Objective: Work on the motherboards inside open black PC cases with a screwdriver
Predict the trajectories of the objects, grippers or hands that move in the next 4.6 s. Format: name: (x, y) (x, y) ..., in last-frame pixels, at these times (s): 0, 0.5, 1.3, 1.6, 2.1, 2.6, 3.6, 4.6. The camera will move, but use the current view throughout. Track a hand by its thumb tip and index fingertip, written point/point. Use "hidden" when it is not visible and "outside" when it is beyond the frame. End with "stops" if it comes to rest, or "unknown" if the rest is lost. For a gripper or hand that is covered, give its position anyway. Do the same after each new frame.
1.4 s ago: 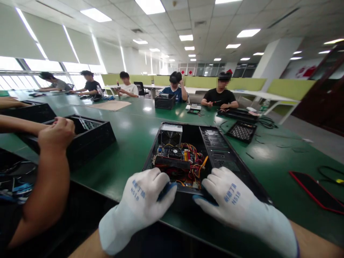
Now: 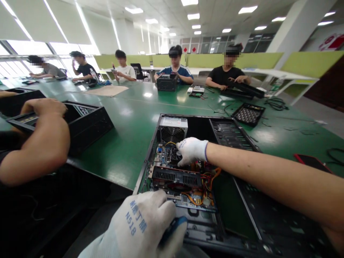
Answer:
black PC case with blue motherboard: (202, 183) (201, 182) (204, 182) (215, 183) (229, 176) (226, 175) (222, 173) (222, 175)
black CPU cooler fan: (178, 154) (196, 140) stops
left hand: (182, 218)/(169, 229) (182, 221)/(173, 224) (179, 214)/(177, 213) (186, 165)/(187, 159) (183, 165)/(184, 159) (181, 163)/(184, 156) (183, 165)/(182, 158) (183, 166)/(183, 158)
right hand: (179, 165)/(181, 151) (193, 150)/(201, 142) (201, 137)/(204, 133) (220, 140)/(217, 137) (231, 137)/(224, 136) (228, 145)/(220, 139) stops

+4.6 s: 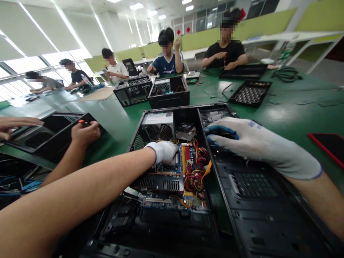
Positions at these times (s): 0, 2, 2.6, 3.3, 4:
black PC case with blue motherboard: (193, 183) (73, 135) stops
black PC case with green motherboard: (169, 92) (169, 92) (166, 97) (165, 121) (170, 160)
left hand: (174, 165)/(175, 156) (136, 182)/(142, 179) (146, 177)/(146, 180) (144, 176)/(146, 179) (157, 179)/(153, 183)
right hand: (210, 140)/(205, 134) (132, 119)/(135, 113) (170, 101)/(172, 95) (165, 127)/(173, 122) (174, 200)/(184, 195)

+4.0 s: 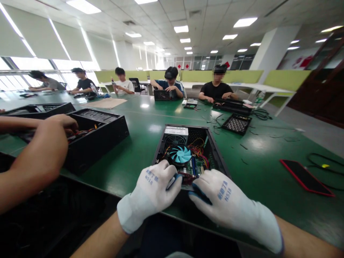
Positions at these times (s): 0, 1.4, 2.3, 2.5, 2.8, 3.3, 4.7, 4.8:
black PC case with green motherboard: (188, 163) (195, 185) stops
turquoise CPU cooler fan: (181, 154) (185, 163) (197, 154) (201, 153) (204, 152) stops
left hand: (179, 177)/(174, 181) (186, 207)/(181, 215) (186, 206)/(181, 215) (188, 207)/(182, 213) (189, 191)/(187, 188) (183, 177)/(185, 168) stops
right hand: (191, 195)/(197, 193) (192, 177)/(190, 178) (198, 158)/(201, 153) (197, 153)/(201, 151) (198, 151)/(202, 151) (200, 152)/(202, 150) stops

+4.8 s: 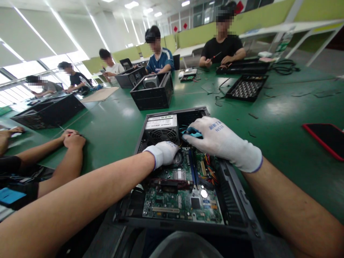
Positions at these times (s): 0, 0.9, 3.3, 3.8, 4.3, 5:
turquoise CPU cooler fan: (192, 135) (193, 135) (92, 124) stops
black PC case with black motherboard: (153, 91) (153, 91) (153, 91) (151, 95) (149, 100) (157, 134)
left hand: (176, 161)/(177, 154) (176, 163)/(176, 153) (146, 173)/(149, 169) unknown
right hand: (184, 137)/(190, 131) (184, 137)/(190, 131) (122, 127)/(130, 116) (153, 98)/(154, 92) (152, 102)/(154, 96) (163, 150)/(173, 145)

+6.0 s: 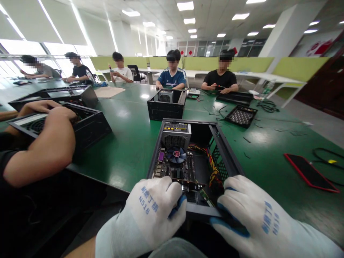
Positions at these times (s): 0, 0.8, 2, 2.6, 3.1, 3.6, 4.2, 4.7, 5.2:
black PC case with black motherboard: (191, 168) (193, 173) (195, 173) (199, 177) stops
dark blue CPU cooler fan: (176, 155) (174, 155) (198, 143) (209, 142) stops
left hand: (181, 197)/(174, 203) (181, 196)/(174, 202) (181, 195)/(175, 202) (186, 175)/(184, 174) (177, 168)/(181, 157) (178, 164)/(179, 156) (176, 164)/(177, 158) (175, 162)/(177, 157) (177, 161)/(178, 156)
right hand: (216, 217)/(224, 215) (180, 168)/(182, 160) (196, 143)/(200, 142) (202, 143)/(203, 141) (203, 145)/(203, 141) stops

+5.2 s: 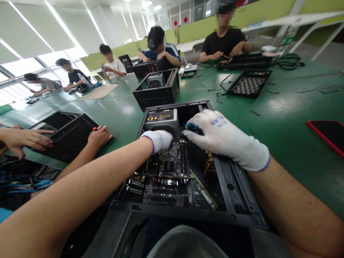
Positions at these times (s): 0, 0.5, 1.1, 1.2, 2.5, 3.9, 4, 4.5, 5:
black PC case with black motherboard: (185, 168) (185, 168) (185, 168) (185, 168) (185, 168) (182, 165) (182, 165) (182, 159) (174, 158)
left hand: (168, 151)/(170, 146) (168, 154)/(172, 147) (168, 154)/(172, 147) (167, 154)/(171, 147) (168, 153)/(172, 145) (168, 157)/(172, 149) (168, 157)/(172, 149) (178, 153)/(175, 145) (184, 150)/(179, 150)

